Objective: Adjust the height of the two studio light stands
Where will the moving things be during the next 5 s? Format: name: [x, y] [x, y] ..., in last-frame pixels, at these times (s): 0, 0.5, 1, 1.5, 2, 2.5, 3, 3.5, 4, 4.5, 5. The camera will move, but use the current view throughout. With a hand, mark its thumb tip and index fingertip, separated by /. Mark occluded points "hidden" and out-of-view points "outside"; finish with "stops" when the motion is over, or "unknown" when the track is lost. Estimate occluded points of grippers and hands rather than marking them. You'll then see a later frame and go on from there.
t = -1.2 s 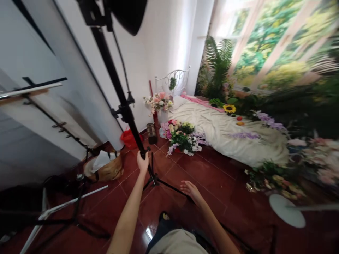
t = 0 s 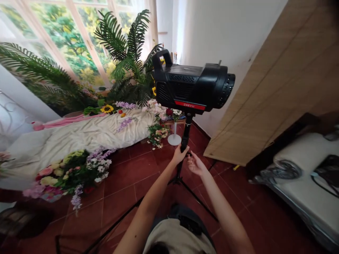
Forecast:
light stand with black ZHEYU LED light: [186, 134] [186, 136] [187, 136] [187, 133] [187, 130] [191, 111] [191, 112] [189, 115] stops
left hand: [189, 148]/[187, 146] [190, 147]/[187, 146] [190, 149]/[187, 146] [188, 150]/[187, 145] [189, 144]/[188, 142] [192, 137]/[190, 140] stops
right hand: [191, 152]/[189, 156] [193, 155]/[192, 155] [184, 147]/[190, 143] [181, 143]/[189, 138] [181, 132]/[184, 134] [184, 107]/[186, 109] [185, 119]/[190, 106] [191, 158]/[189, 157] [191, 156]/[191, 152] [191, 153]/[191, 157] [191, 153]/[195, 159]

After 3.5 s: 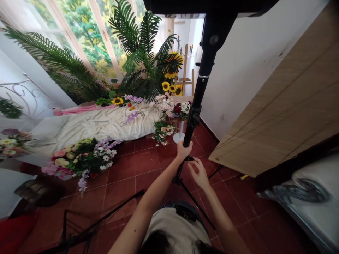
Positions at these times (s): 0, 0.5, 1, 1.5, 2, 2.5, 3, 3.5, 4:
left hand: [193, 142]/[188, 147] [193, 143]/[188, 148] [194, 143]/[189, 148] [193, 144]/[189, 148] [194, 144]/[191, 148] [195, 143]/[191, 148] [193, 149]/[191, 146] [135, 192]/[138, 191] outside
right hand: [190, 165]/[188, 163] [190, 162]/[192, 157] [191, 159]/[191, 162] [191, 158]/[195, 166] [195, 158]/[191, 164] [191, 158]/[192, 162] [192, 157]/[191, 165] [169, 177]/[165, 182] outside

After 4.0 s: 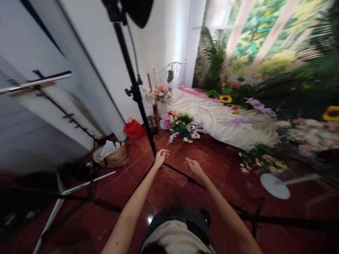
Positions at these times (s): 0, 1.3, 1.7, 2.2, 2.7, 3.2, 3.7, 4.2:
left hand: [167, 151]/[169, 152] [149, 124]/[149, 126] stops
right hand: [187, 158]/[184, 166] [147, 127]/[148, 127] unknown

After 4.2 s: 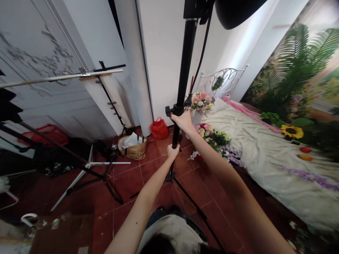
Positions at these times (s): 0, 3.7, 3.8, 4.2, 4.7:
light stand with black dome lamp: [179, 113] [178, 133] stops
right hand: [169, 113]/[173, 111] [178, 144]/[178, 144] [179, 146]/[178, 146] [180, 143]/[182, 147] [184, 147]/[183, 150]

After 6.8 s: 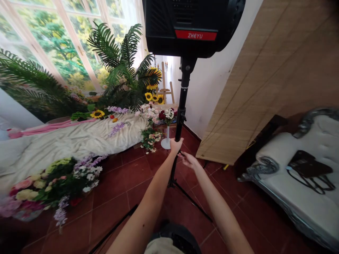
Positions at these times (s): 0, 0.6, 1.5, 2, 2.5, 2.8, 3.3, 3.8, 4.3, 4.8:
light stand with black ZHEYU LED light: [181, 115] [181, 117] [180, 120] [177, 133] [177, 134] stops
right hand: [181, 152]/[181, 153] [186, 150]/[184, 155] [173, 122]/[175, 123] [173, 135]/[177, 135] [175, 147]/[181, 139] [182, 154]/[184, 151] [184, 153]/[184, 153] [182, 156]/[184, 155] [184, 149]/[182, 156] [185, 148]/[183, 156]

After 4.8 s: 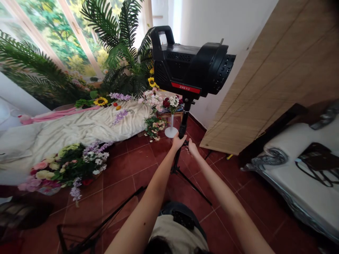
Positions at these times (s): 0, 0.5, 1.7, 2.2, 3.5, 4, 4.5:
light stand with black ZHEYU LED light: [184, 124] [184, 124] [171, 148] hidden hidden hidden hidden
left hand: [187, 135]/[185, 136] [187, 135]/[185, 135] [74, 252]/outside outside outside outside outside
right hand: [190, 137]/[187, 145] [188, 144]/[194, 145] [108, 180]/[112, 178] [23, 251]/[25, 249] outside outside outside

